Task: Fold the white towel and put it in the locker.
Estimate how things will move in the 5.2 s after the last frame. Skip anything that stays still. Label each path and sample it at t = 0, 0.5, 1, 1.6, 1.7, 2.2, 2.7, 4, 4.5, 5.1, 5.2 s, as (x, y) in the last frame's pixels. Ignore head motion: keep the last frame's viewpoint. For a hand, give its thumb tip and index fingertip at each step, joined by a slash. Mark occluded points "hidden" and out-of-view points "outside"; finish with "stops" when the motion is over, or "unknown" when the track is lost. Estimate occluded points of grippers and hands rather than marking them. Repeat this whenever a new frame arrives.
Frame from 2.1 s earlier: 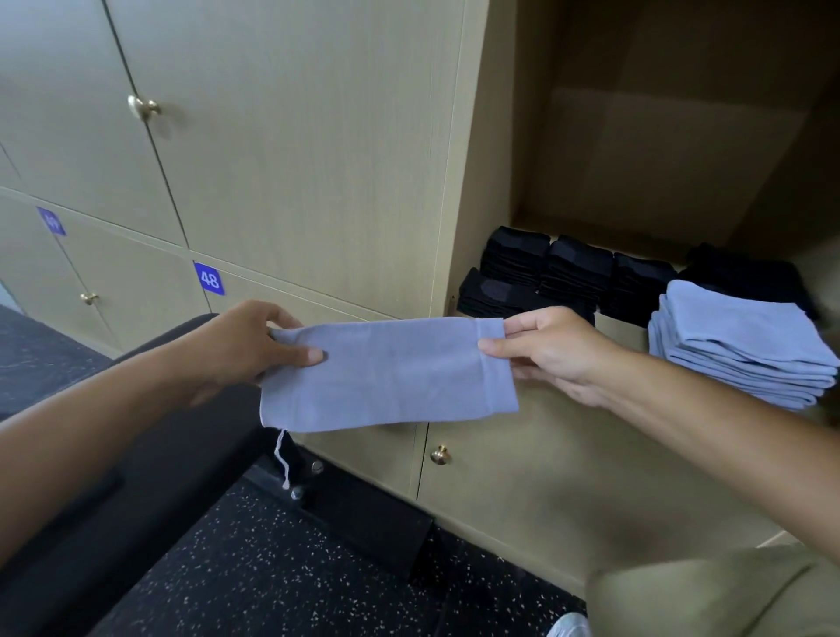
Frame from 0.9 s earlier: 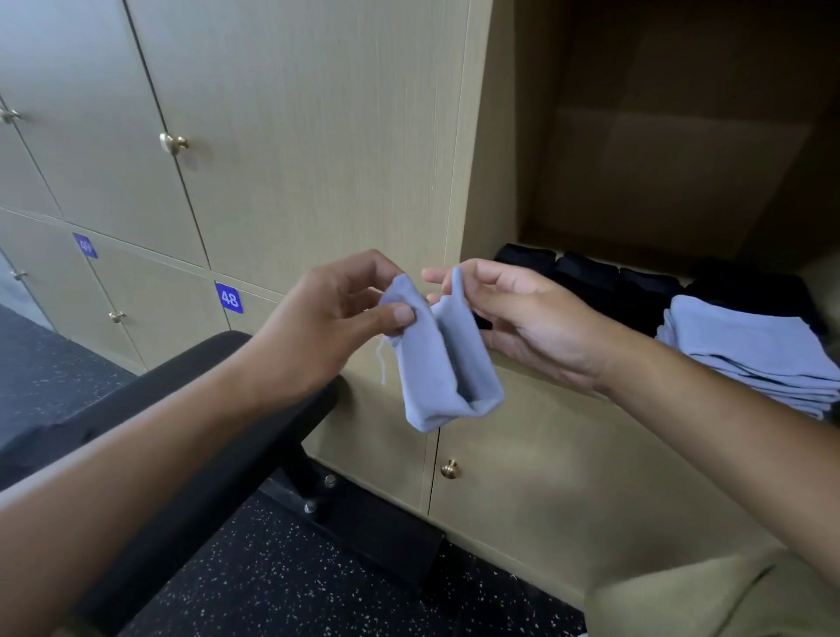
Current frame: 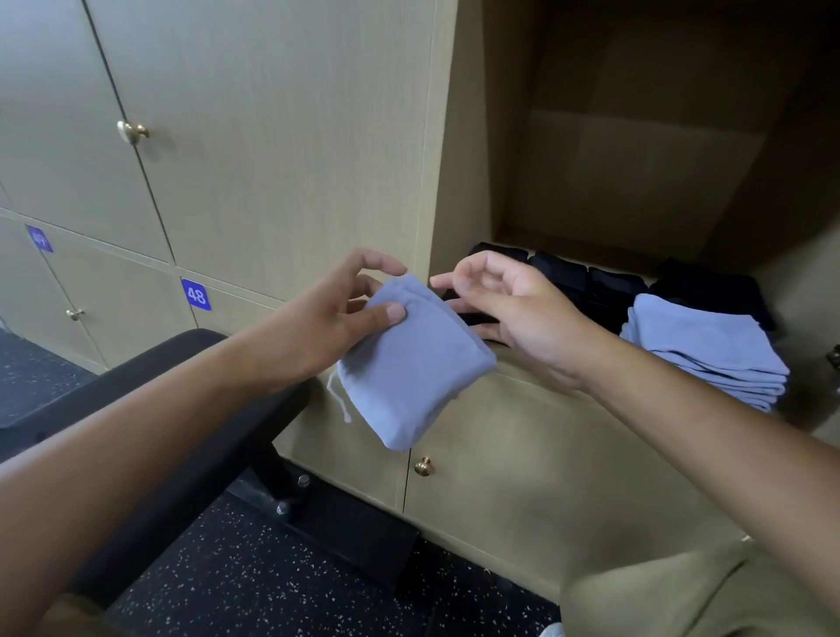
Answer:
pale blue-white towel with loose thread: (413, 361) (374, 354) (402, 351) (454, 305) (469, 301) (586, 290) (660, 292) (685, 320) stops
left hand: (401, 307)/(406, 278) (360, 294)/(360, 318) (384, 289)/(373, 307) (413, 257)/(417, 278) (431, 253)/(435, 276) (563, 297)/(558, 282) (638, 301)/(621, 262) (640, 294)/(637, 287) (476, 319)/(472, 331) (253, 360)/(249, 361) (212, 369)/(206, 374)
right hand: (452, 279)/(448, 290) (435, 317)/(417, 359) (426, 365)/(428, 377) (479, 291)/(501, 266) (478, 309)/(492, 279) (608, 299)/(607, 255) (697, 298)/(699, 258) (713, 295)/(741, 290) (555, 291)/(557, 305) (349, 355)/(358, 347) (313, 365)/(323, 357)

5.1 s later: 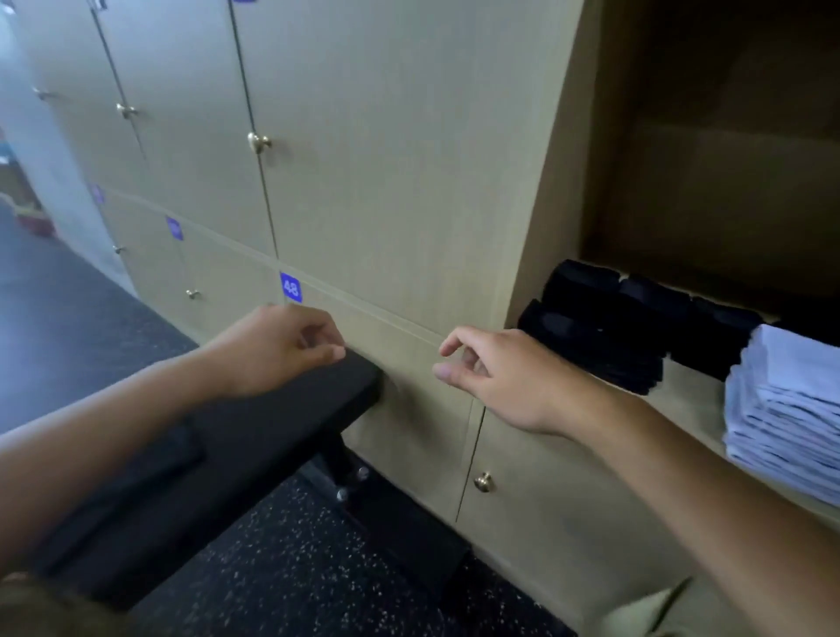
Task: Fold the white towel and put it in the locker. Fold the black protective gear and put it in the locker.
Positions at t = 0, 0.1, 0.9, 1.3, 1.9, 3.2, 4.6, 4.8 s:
folded black wrist wrap: (164, 449) (164, 449) (164, 449) (154, 445) (187, 448) (245, 437) (310, 424) (360, 390)
folded black wrist wrap: hidden hidden (82, 491) (82, 491) (82, 491) (166, 429) (232, 412) (277, 381)
folded black wrist wrap: hidden hidden (18, 541) (18, 541) (18, 541) (18, 541) (158, 435) (229, 391)
left hand: (341, 353)/(337, 354) (305, 357)/(300, 361) (139, 447)/(121, 389) (154, 448)/(122, 412) (181, 448)/(162, 420) (191, 399)/(208, 421) (180, 422)/(168, 417) (255, 361)/(272, 373)
right hand: (431, 361)/(438, 354) (396, 366)/(404, 359) (272, 417)/(285, 402) (258, 426)/(269, 409) (251, 449)/(264, 430) (247, 413)/(252, 431) (310, 387)/(321, 384) (356, 359)/(369, 354)

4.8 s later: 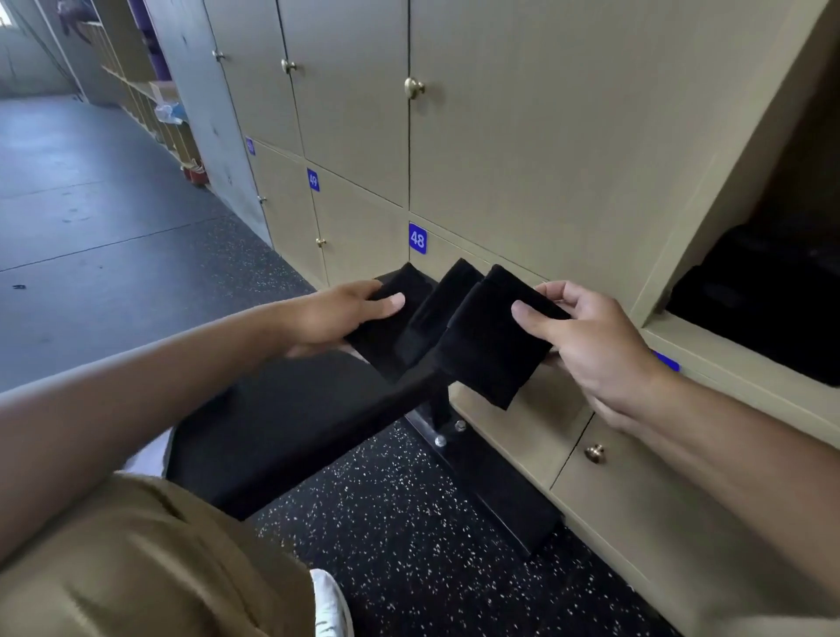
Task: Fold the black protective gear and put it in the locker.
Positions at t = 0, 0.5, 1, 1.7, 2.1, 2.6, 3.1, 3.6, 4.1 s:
folded black wrist wrap: (501, 336) (630, 303) (709, 318) (743, 266) (784, 280) (754, 335) (731, 283) (827, 229) (777, 223)
folded black wrist wrap: (441, 313) (593, 281) (663, 305) (673, 289) (665, 303) (695, 370) (689, 327) (674, 322) (664, 323)
folded black wrist wrap: (391, 319) (566, 276) (659, 277) (647, 279) (627, 297) (668, 309) (655, 273) (647, 272) (644, 269)
left hand: (406, 297)/(415, 312) (561, 236)/(589, 282) (659, 284)/(654, 296) (647, 274)/(660, 292) (643, 285)/(642, 291) (695, 324)/(680, 327) (672, 285)/(657, 294) (654, 300)/(638, 304) (649, 305)/(635, 307)
right hand: (507, 304)/(518, 301) (655, 273)/(649, 270) (730, 281)/(735, 292) (783, 263)/(775, 259) (838, 239)/outside (723, 276)/(752, 230) (772, 289)/(778, 271) outside (796, 228)/(805, 201)

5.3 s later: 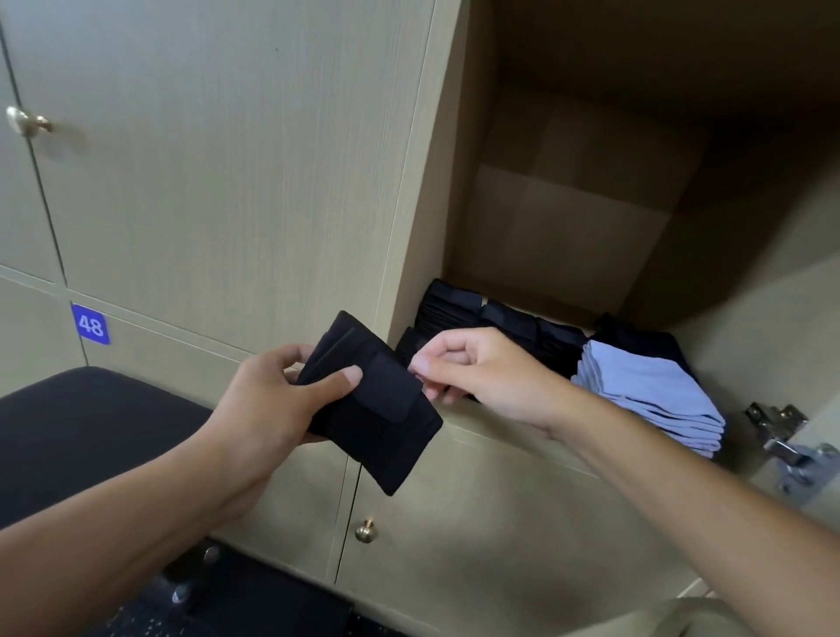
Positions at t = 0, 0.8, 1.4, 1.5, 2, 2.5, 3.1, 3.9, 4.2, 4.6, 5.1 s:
folded black wrist wrap: (373, 401) (452, 381) (529, 296) (524, 301) (512, 307) stops
folded black wrist wrap: (331, 355) (392, 419) (405, 421) (405, 423) (401, 424) (401, 409) (394, 365) (551, 282) (591, 290) (583, 315) (571, 325)
left hand: (356, 370)/(347, 367) (396, 379)/(372, 399) (405, 397)/(382, 409) (403, 397)/(381, 409) (402, 400)/(377, 413) (390, 378)/(377, 399) (378, 345)/(368, 357) (441, 397)/(433, 396) (456, 404)/(447, 399) (447, 411)/(440, 407) (448, 419)/(439, 412)
right hand: (416, 363)/(414, 376) (467, 368)/(449, 360) (541, 309)/(537, 284) (535, 311)/(533, 289) (520, 320)/(520, 309) (492, 320)/(490, 321) (420, 375)/(431, 355) (569, 283)/(558, 270) (607, 289)/(596, 278) (599, 312)/(584, 303) (584, 326)/(574, 321)

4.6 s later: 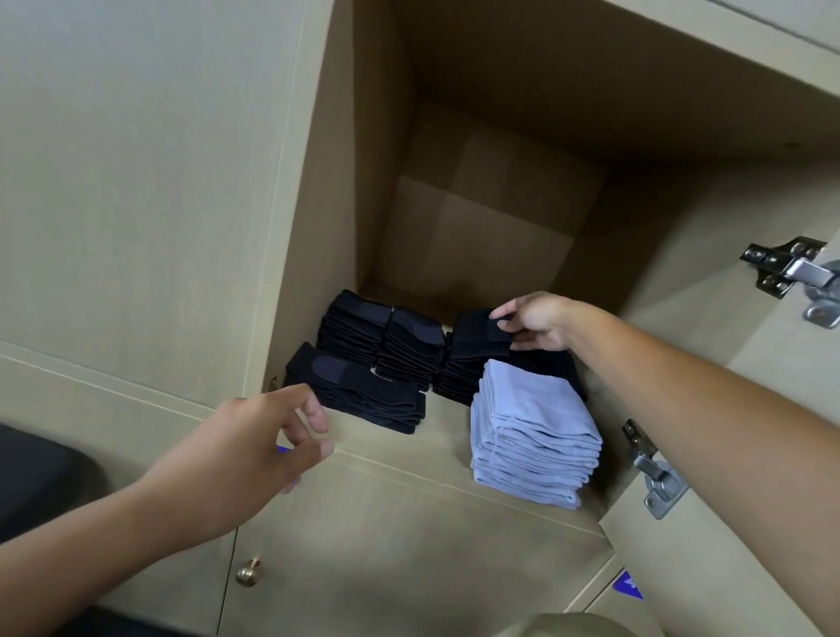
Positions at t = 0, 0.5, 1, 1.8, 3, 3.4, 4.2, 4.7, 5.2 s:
left hand: (329, 439)/(321, 435) (331, 448)/(320, 441) (301, 449)/(293, 437) (166, 435)/(149, 442) outside unknown
right hand: (504, 330)/(490, 321) (490, 343)/(481, 339) (490, 344)/(484, 339) (338, 398)/(348, 403) outside outside outside outside outside

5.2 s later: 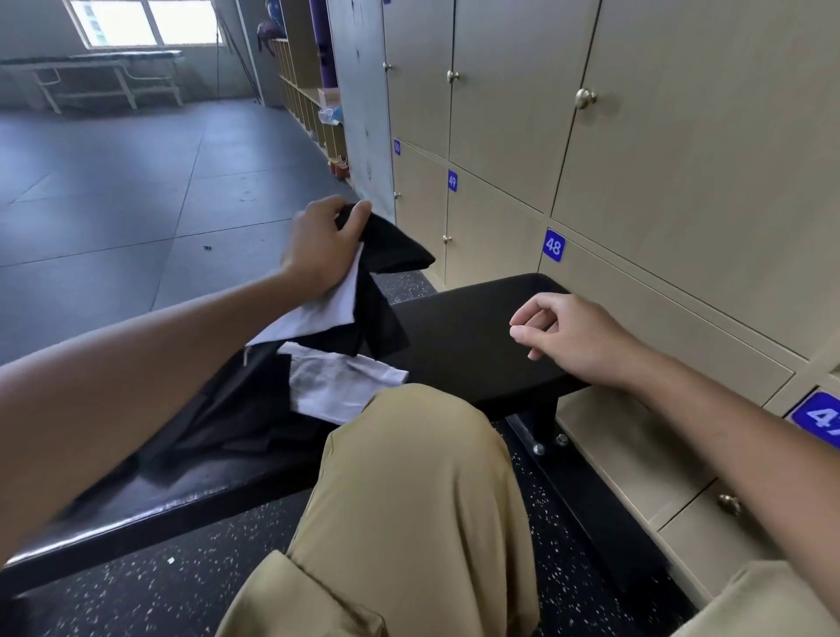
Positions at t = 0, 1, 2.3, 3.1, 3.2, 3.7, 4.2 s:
bunch of black wrist wraps: (387, 243) (490, 216) (509, 241) (604, 262) (645, 276) (759, 327) (833, 373)
long black strap: (378, 322) (495, 316) (582, 226) (694, 215) (716, 221) outside outside
white towel: (319, 305) (444, 291) (500, 289) (555, 319) stops
white towel: (341, 384) (455, 388) (453, 401) stops
left hand: (362, 200)/(351, 236) (467, 187)/(445, 210) (514, 262)/(503, 263) (596, 223)/(571, 223) (634, 234)/(619, 249) (745, 286)/(723, 306) outside
right hand: (511, 329)/(514, 330) (496, 282)/(503, 290) (582, 240)/(583, 246) (705, 245)/(692, 241) (734, 255)/(711, 252) outside outside

